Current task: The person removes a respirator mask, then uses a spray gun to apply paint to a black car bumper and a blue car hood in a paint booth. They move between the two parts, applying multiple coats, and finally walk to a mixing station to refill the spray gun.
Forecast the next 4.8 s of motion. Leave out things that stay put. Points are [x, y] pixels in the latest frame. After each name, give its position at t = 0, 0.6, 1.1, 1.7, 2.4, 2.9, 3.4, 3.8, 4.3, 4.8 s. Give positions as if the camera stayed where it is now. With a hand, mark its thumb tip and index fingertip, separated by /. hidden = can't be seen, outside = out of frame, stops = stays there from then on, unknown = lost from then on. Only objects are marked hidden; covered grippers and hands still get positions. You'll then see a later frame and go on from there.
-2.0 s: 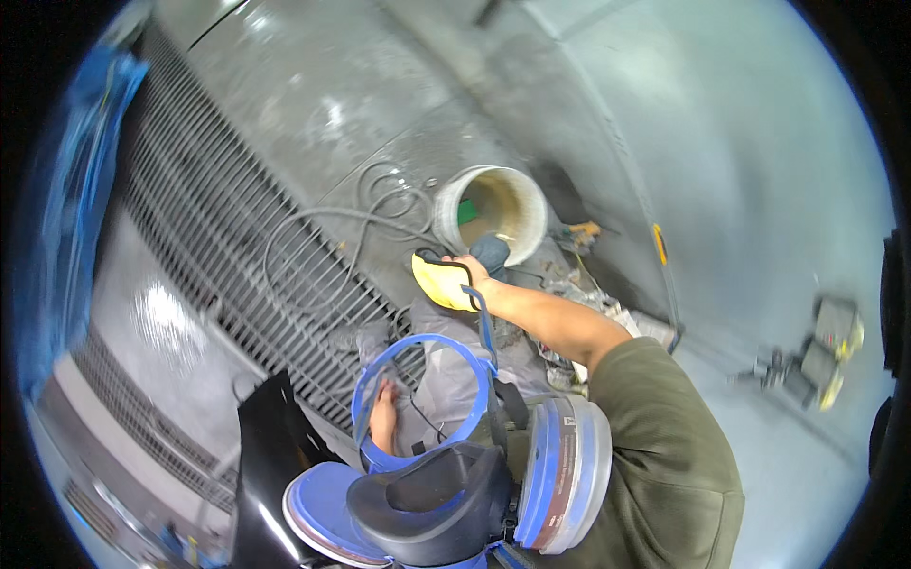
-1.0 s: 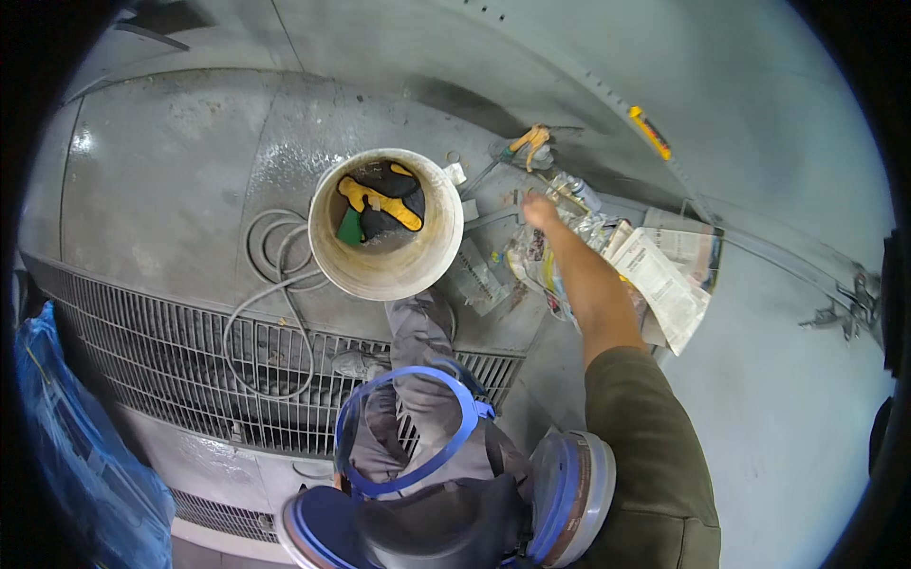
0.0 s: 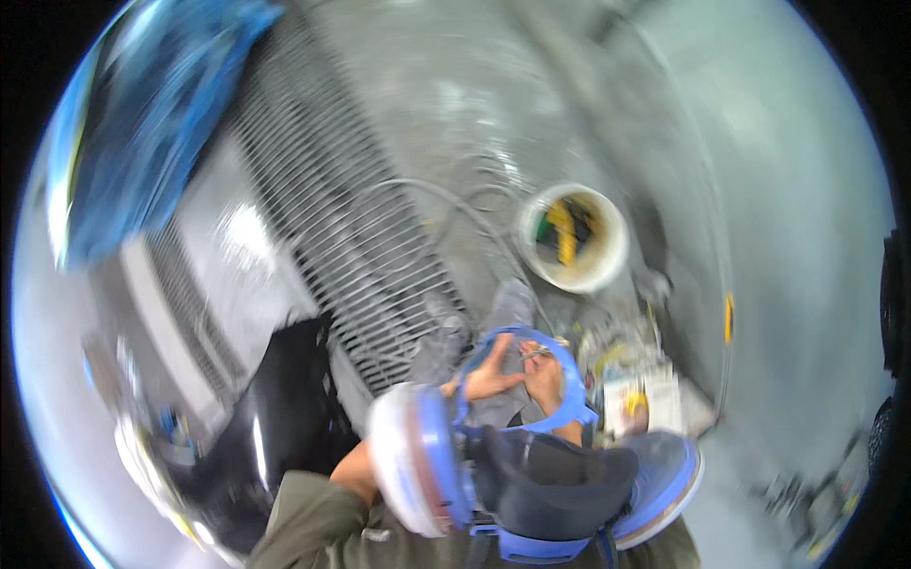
yellow air blow gun: [541, 350] [264, 411] [177, 365] [197, 346] [201, 352] [153, 364] [101, 377] [124, 333] [115, 344] [120, 335]
grey air hose: [448, 199] [227, 376] [205, 364] [191, 297] [191, 299] [165, 354] [137, 395] [160, 348] [143, 329] [156, 331]
left hand: [519, 379]/[515, 338] [286, 400]/[283, 379] [231, 429]/[202, 423] [267, 401]/[240, 382] [238, 451]/[217, 421] [267, 425]/[253, 394] [229, 428]/[205, 410] [286, 355]/[254, 360] [207, 411]/[203, 453] [270, 359]/[250, 388]
right hand: [523, 360]/[521, 344] [302, 402]/[262, 380] [217, 347]/[231, 335] [240, 331]/[247, 312] [243, 341]/[249, 320] [170, 357]/[174, 334] [110, 383]/[110, 376] [127, 315]/[131, 316] [122, 325]/[125, 323] [126, 313]/[131, 315]

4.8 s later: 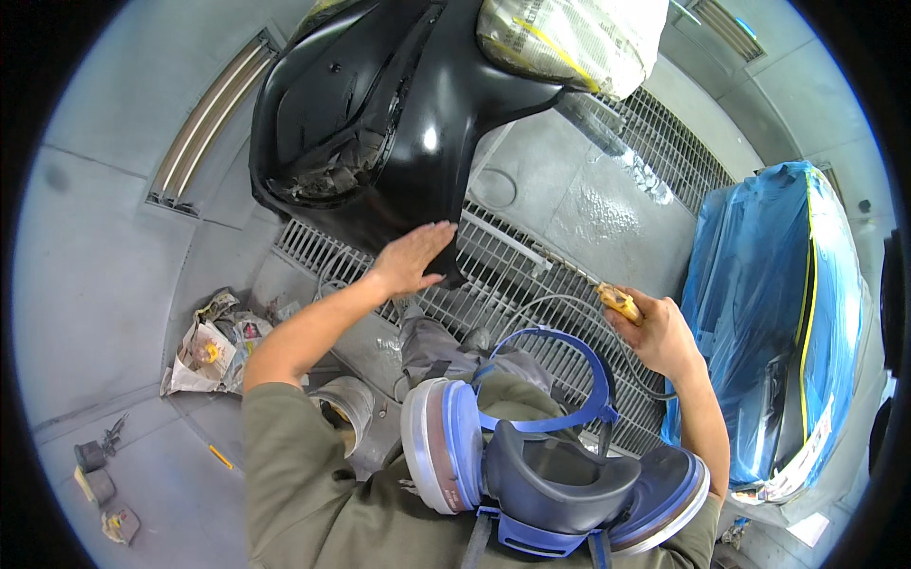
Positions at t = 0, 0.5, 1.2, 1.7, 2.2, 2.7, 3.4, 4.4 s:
yellow air blow gun: [613, 297] [647, 249] [620, 197] [511, 211] [475, 195] [421, 243] [353, 211] [372, 229]
grey air hose: [562, 299] [595, 305] [549, 266] [443, 218] [433, 272] [250, 221] [246, 216] [239, 251]
left hand: [441, 270]/[448, 222] [464, 203]/[463, 146] [473, 24]/outside [336, 105]/[325, 67] [297, 127]/[307, 74] [268, 222]/[277, 175] [261, 207]/[277, 176] [298, 180]/[275, 162]
right hand: [612, 315]/[617, 291] [623, 272]/[631, 257] [600, 220]/[614, 208] [495, 226]/[515, 212] [455, 212]/[476, 197] [409, 258]/[430, 234] [343, 232]/[362, 214] [363, 242]/[378, 230]

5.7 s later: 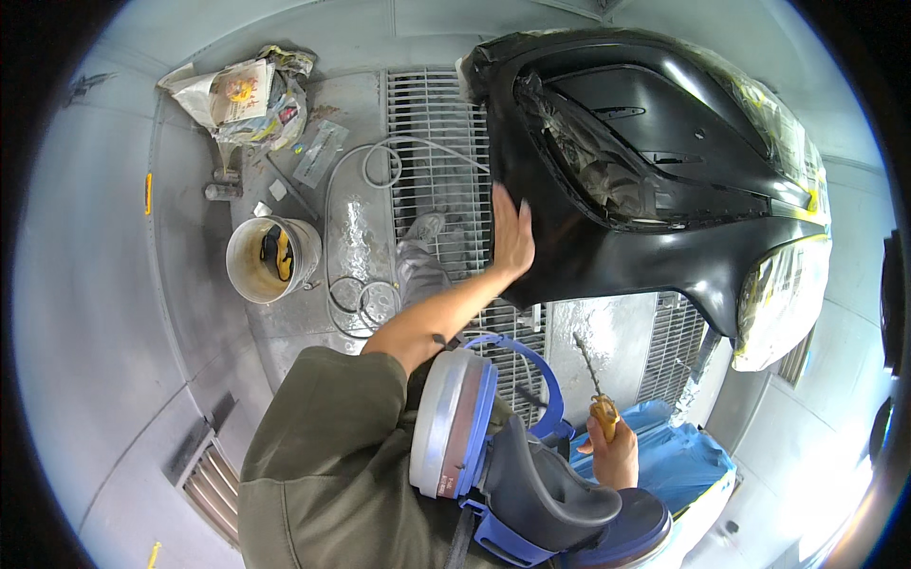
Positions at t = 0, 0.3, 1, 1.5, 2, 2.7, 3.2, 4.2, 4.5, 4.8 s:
yellow air blow gun: [604, 413] [610, 417] [588, 402] [564, 460] [560, 453] [576, 449] [506, 437] [373, 356] [379, 332] [374, 317]
grey air hose: [356, 154] [356, 155] [366, 144] [399, 175] [399, 173] [601, 417] [596, 438] [394, 435] [377, 414] [369, 411]
left hand: [526, 200]/[499, 180] [529, 98]/[505, 82] [499, 211]/[491, 203] [506, 212]/[498, 216] [491, 248]/[495, 246] [593, 268]/[638, 245] [614, 256]/[638, 279] [508, 254]/[513, 274] [501, 240]/[499, 261] [500, 216]/[501, 244]
right hand: [593, 419]/[595, 413] [596, 425]/[600, 414] [576, 407]/[580, 406] [554, 461]/[556, 457] [552, 458]/[556, 451] [568, 454]/[575, 447] [500, 434]/[507, 435] [359, 357]/[363, 365] [364, 332]/[367, 339] [357, 316]/[363, 324]

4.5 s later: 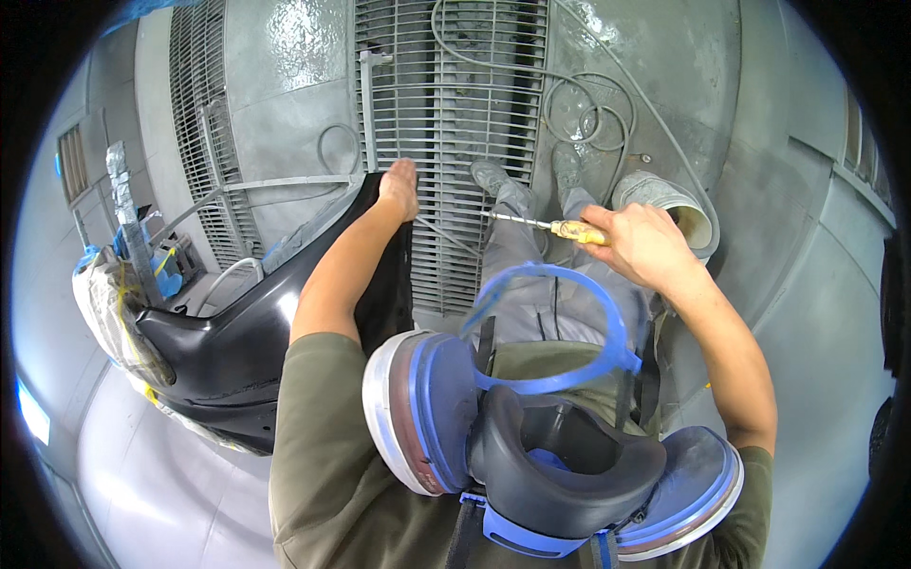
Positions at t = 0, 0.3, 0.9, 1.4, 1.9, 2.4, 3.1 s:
yellow air blow gun: [574, 230] [574, 262] [559, 331] [632, 389] [695, 473] [814, 386] hidden
grey air hose: [633, 88] [644, 102] [623, 160] [684, 249] [744, 391] [757, 351] [805, 300]
left hand: [410, 205]/[414, 171] [411, 249]/[410, 206] [416, 275]/[415, 237] [426, 370]/[428, 348] [677, 438]/[688, 422] [813, 408]/[841, 383] unknown
right hand: [591, 247]/[593, 225] [588, 274]/[588, 251] [566, 334]/[575, 315] [608, 371]/[612, 335] [658, 432]/[691, 408] [729, 378]/[737, 359] [744, 394]/[736, 393]

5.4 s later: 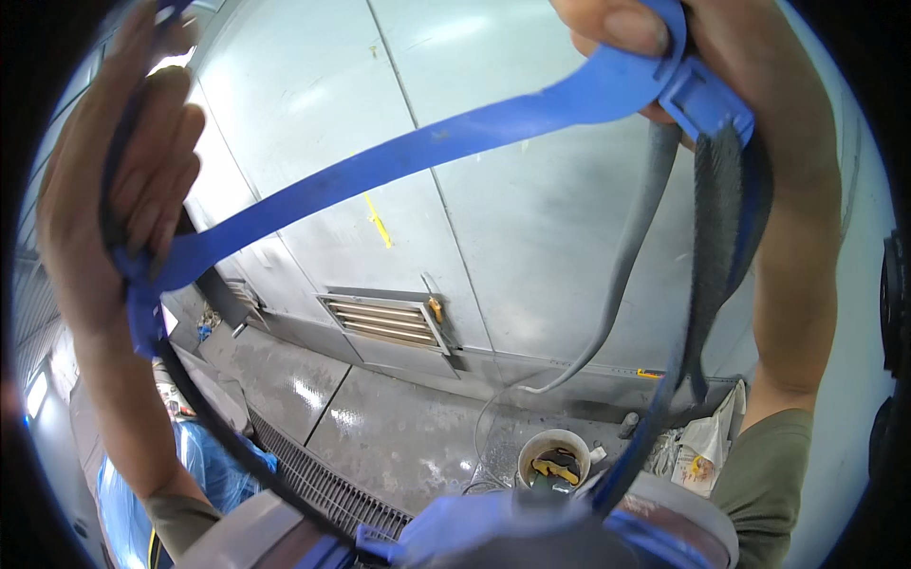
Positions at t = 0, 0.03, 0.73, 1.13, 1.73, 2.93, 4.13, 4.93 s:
grey air hose: [605, 324] [603, 328] [601, 358] [603, 382] [607, 413] [602, 433] [466, 463] [437, 443]
left hand: [98, 152]/[146, 92] [84, 160]/[134, 99] [185, 354]/[203, 337] [275, 390]/[282, 375] [371, 456]/[371, 446] [499, 539]/[497, 537] outside outside
right hand: outside/[624, 3] outside/[635, 5] [554, 416]/[562, 431] [561, 454]/[568, 465] [556, 480]/[562, 488] [545, 510]/[550, 512] outside outside

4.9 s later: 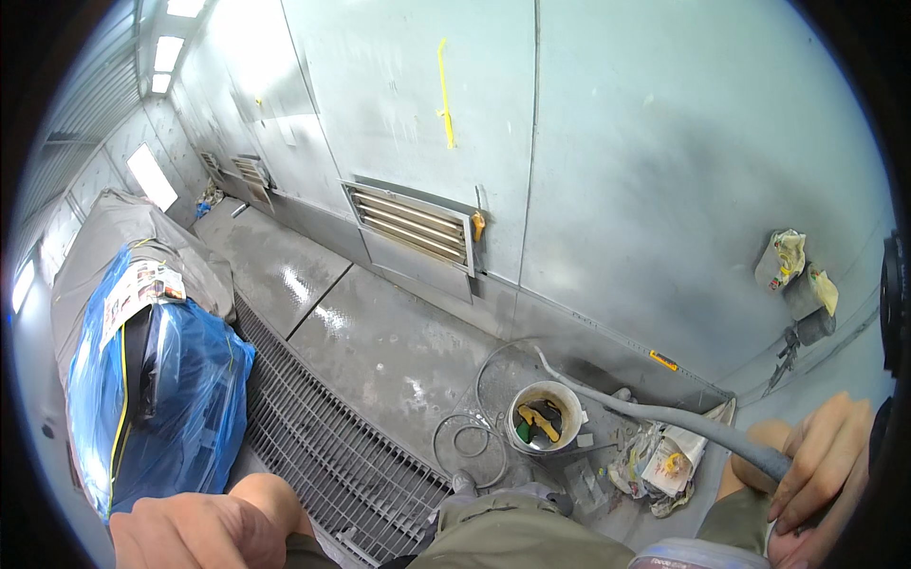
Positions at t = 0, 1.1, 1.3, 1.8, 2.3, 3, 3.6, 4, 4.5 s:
grey air hose: [641, 411] [598, 412] [598, 404] [588, 374] [599, 371] [638, 359] [711, 342] [672, 395] [676, 433]

